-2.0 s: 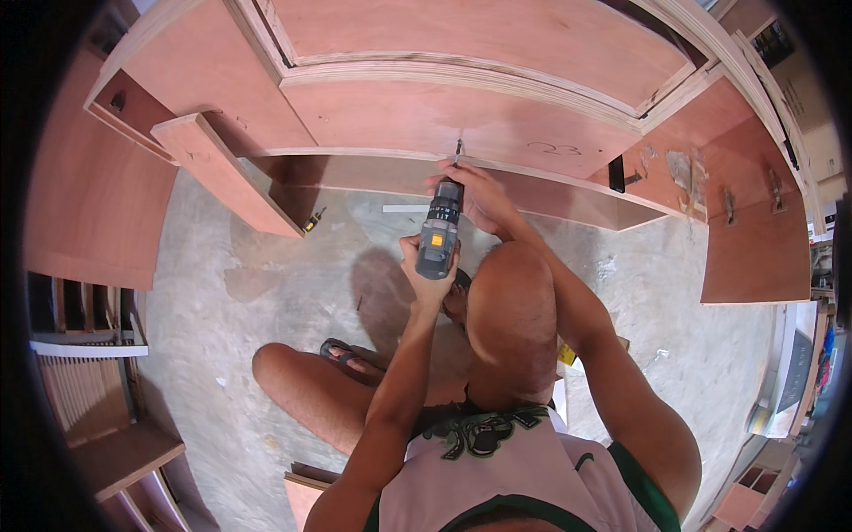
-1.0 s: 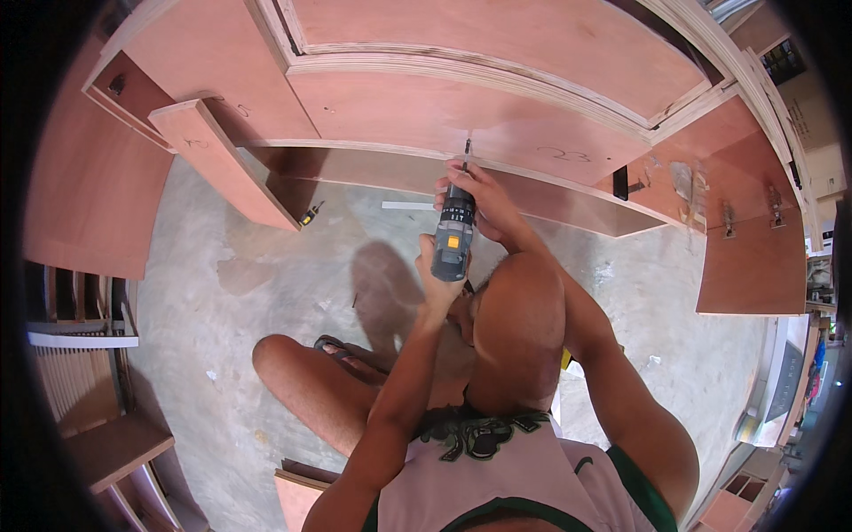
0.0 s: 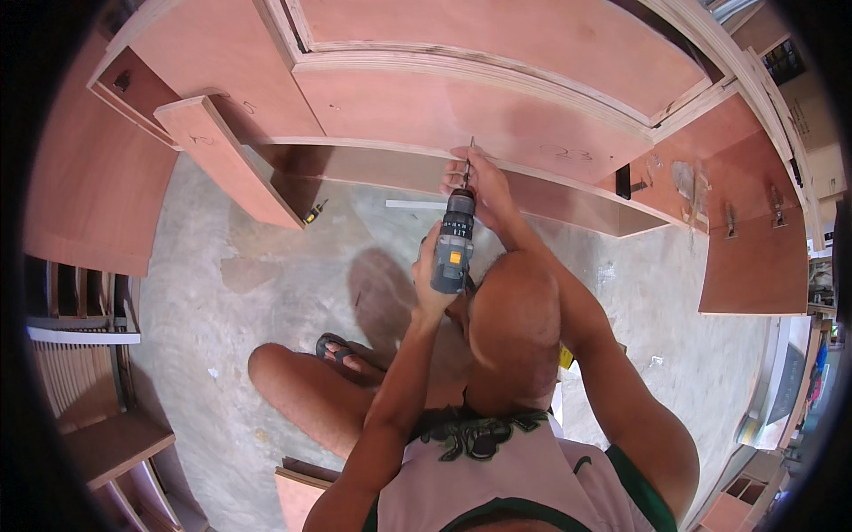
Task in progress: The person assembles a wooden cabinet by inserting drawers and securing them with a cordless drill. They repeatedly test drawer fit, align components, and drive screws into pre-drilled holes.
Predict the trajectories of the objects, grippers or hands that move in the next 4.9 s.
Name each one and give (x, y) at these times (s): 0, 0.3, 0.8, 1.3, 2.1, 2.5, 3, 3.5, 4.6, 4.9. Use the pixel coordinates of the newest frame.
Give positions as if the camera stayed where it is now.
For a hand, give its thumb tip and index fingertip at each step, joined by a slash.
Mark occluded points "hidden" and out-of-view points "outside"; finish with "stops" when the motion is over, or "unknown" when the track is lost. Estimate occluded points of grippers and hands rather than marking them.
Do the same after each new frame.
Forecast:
grey and yellow cordless drill: (455, 246) (458, 241) (441, 240) (283, 288) (274, 329) (269, 322) (263, 314) (257, 305) (264, 291) (269, 295)
plywood drawer with wide face panel: (473, 121) (473, 121) (473, 121) (469, 121) (460, 168) (441, 228) (440, 241) (449, 183) (448, 127) (442, 101)
left hand: (465, 256)/(435, 223) (469, 252)/(440, 217) (460, 257)/(423, 221) (310, 286)/(268, 286) (291, 322)/(259, 332) (294, 352)/(268, 360) (305, 375)/(284, 381) (276, 295)/(263, 307) (287, 284)/(277, 304) (288, 283)/(274, 302)
right hand: (472, 150)/(454, 153) (480, 144)/(460, 146) (477, 136)/(458, 139) (466, 139)/(461, 144) (460, 245)/(448, 252) (452, 297)/(442, 298) (457, 325)/(449, 326) (452, 265)/(435, 273) (485, 128)/(475, 131) (491, 117)/(484, 123)

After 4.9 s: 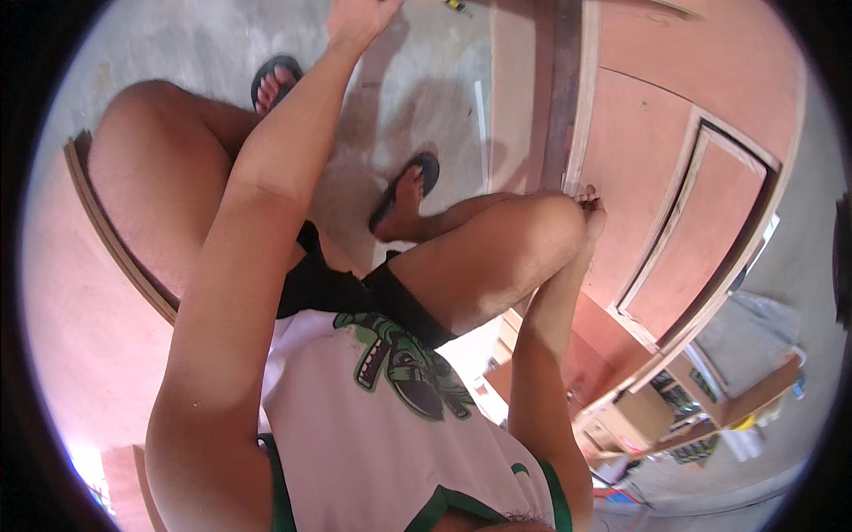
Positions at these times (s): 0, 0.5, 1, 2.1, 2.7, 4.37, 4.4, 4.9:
grey and yellow cordless drill: outside (397, 6) (382, 1) (358, 6) outside outside outside outside
plywood drawer with wide face panel: (626, 180) (663, 208) (662, 215) (641, 209) (632, 219) (564, 186) (565, 185) (549, 192)
left hand: (399, 3)/outside (396, 1)/outside (390, 2)/outside outside (388, 4)/outside outside outside outside
right hand: (598, 195)/(596, 192) (604, 217)/(600, 220) (578, 208)/(574, 212) (597, 223)/(592, 226) (595, 220)/(591, 219) (535, 206)/(523, 199) (539, 205)/(527, 199) (518, 213)/(504, 212)

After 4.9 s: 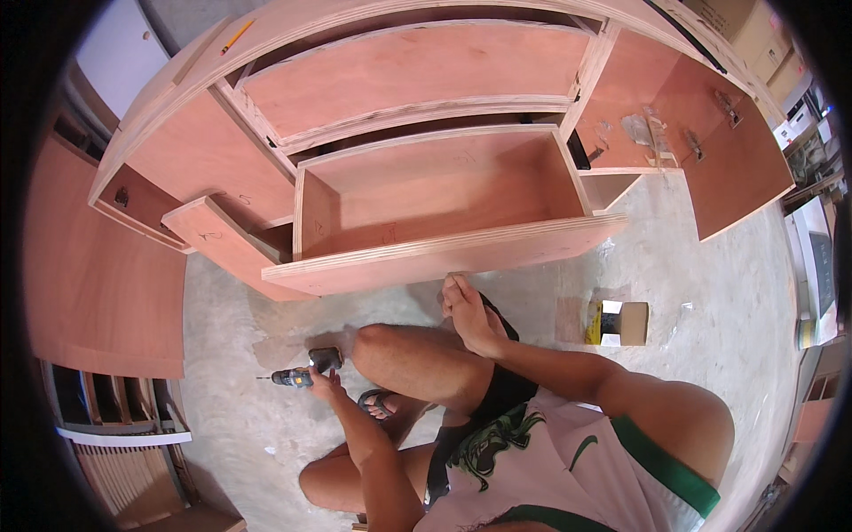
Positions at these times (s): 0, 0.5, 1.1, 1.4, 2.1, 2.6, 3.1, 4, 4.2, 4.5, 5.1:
plywood drawer with wide face panel: (439, 229) (431, 211) (416, 175) stops
plywood drawer box without face panel: (413, 73) (413, 73) (413, 73) (413, 73) (398, 88) (371, 185) (400, 117) (392, 72) (394, 65) (377, 98) (371, 179)
left hand: (311, 364)/(309, 371) (312, 367)/(308, 376) (316, 366)/(313, 373) (318, 365)/(315, 372) (317, 362)/(315, 370) (317, 362)/(314, 371) (319, 366)/(316, 374) (319, 368)/(317, 376) (319, 366)/(317, 375) (319, 363)/(316, 372) (325, 350)/(321, 367)
right hand: (450, 279)/(448, 297) (443, 259)/(436, 273) (419, 254)/(425, 261) (439, 260)/(443, 260) (411, 81)/(430, 33) (436, 256)/(445, 174) (397, 186)/(401, 144) (410, 113)/(415, 61) (404, 58)/(417, 17) (403, 82)/(423, 46) (456, 175)/(479, 122)

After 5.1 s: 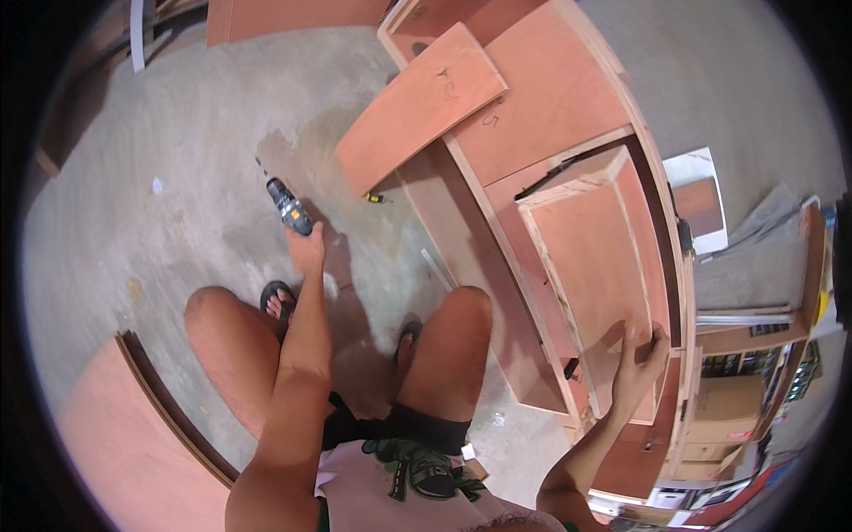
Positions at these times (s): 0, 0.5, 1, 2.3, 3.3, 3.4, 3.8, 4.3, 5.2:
plywood drawer with wide face panel: (524, 273) (524, 273) (524, 273) (524, 273) (524, 273) (524, 273) (524, 273) (524, 273) (556, 259)
plywood drawer box without face panel: (596, 273) (607, 286) (605, 284) (611, 283) (611, 283) (611, 282) (611, 279) (609, 278) (630, 256)
right hand: (631, 329)/(649, 326) (642, 344)/(653, 338) (646, 331)/(651, 332) (648, 330)/(648, 337) (646, 331)/(651, 334) (644, 332)/(651, 334) (643, 325)/(653, 328) (643, 328)/(652, 329) (553, 285)/(552, 293)

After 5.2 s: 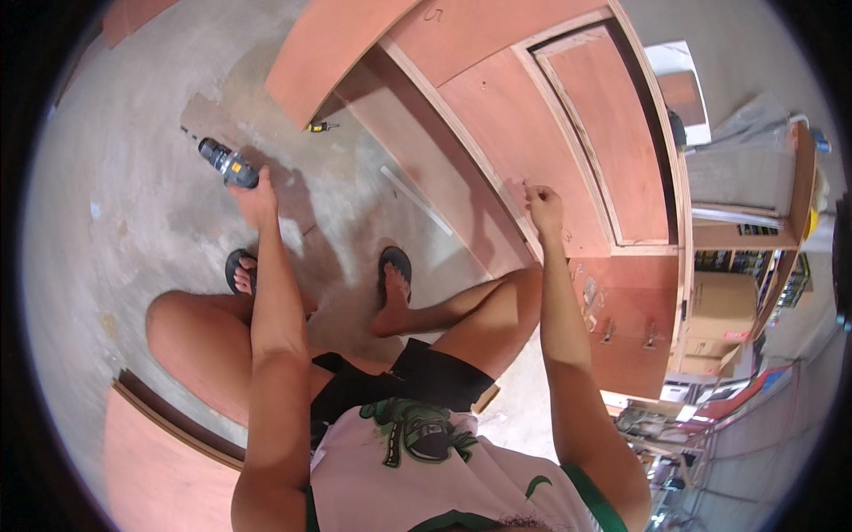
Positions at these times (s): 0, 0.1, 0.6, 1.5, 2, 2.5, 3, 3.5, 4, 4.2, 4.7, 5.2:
grey and yellow cordless drill: (230, 165) (228, 165) (225, 164) (237, 164) (238, 167) (233, 168) (233, 168) (234, 168) (237, 169) (237, 170) (253, 172) (239, 170)
plywood drawer with wide face panel: (526, 153) (518, 153) (512, 162) (492, 201) (500, 203) (495, 196) (510, 202) (519, 203) (528, 207) (528, 211) (540, 235) (566, 251)
left hand: (263, 169)/(227, 183) (263, 170)/(227, 183) (257, 167)/(227, 181) (255, 165)/(227, 184) (256, 164)/(230, 181) (253, 165)/(227, 182) (251, 168)/(227, 184) (252, 164)/(229, 181) (251, 164)/(229, 180) (252, 164)/(231, 180) (252, 157)/(236, 169) (250, 156)/(243, 166)
right hand: (528, 181)/(528, 189) (518, 180)/(513, 188) (505, 183)/(495, 189) (469, 241)/(455, 247) (471, 239)/(458, 244) (468, 235)/(455, 240) (493, 256)/(502, 248) (527, 234)/(540, 224) (530, 230)/(541, 221) (525, 237)/(537, 227) (521, 236)/(534, 226) (487, 239)/(510, 227)

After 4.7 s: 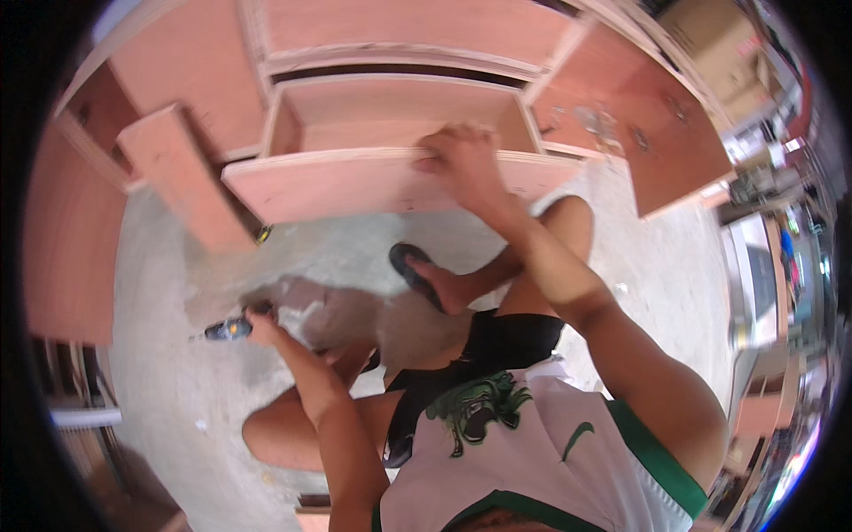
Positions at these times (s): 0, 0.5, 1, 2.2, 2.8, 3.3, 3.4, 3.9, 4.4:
grey and yellow cordless drill: (230, 329) (224, 337) (220, 337) (219, 321) (258, 302) (231, 322) stops
plywood drawer with wide face panel: (399, 160) (429, 149) (399, 107) (388, 86) (388, 86) hidden hidden hidden hidden
plywood drawer box without face panel: (413, 23) (413, 23) (413, 23) (413, 23) (407, 22) (375, 62) (375, 62) (366, 63) (357, 58)
left hand: (234, 309)/(238, 323) (232, 310)/(237, 318) (228, 315)/(234, 326) (238, 312)/(236, 335) (274, 314)/(273, 335) (310, 305)/(305, 317) (316, 307)/(309, 319) (326, 306)/(317, 314) (326, 307)/(317, 314)
right hand: (406, 167)/(409, 145) (369, 212)/(379, 178) (364, 150)/(374, 130) (353, 211)/(359, 179) (393, 28)/outside (397, 350)/(376, 321) (400, 332)/(381, 304) (451, 71)/(468, 34) (449, 43)/(459, 40)

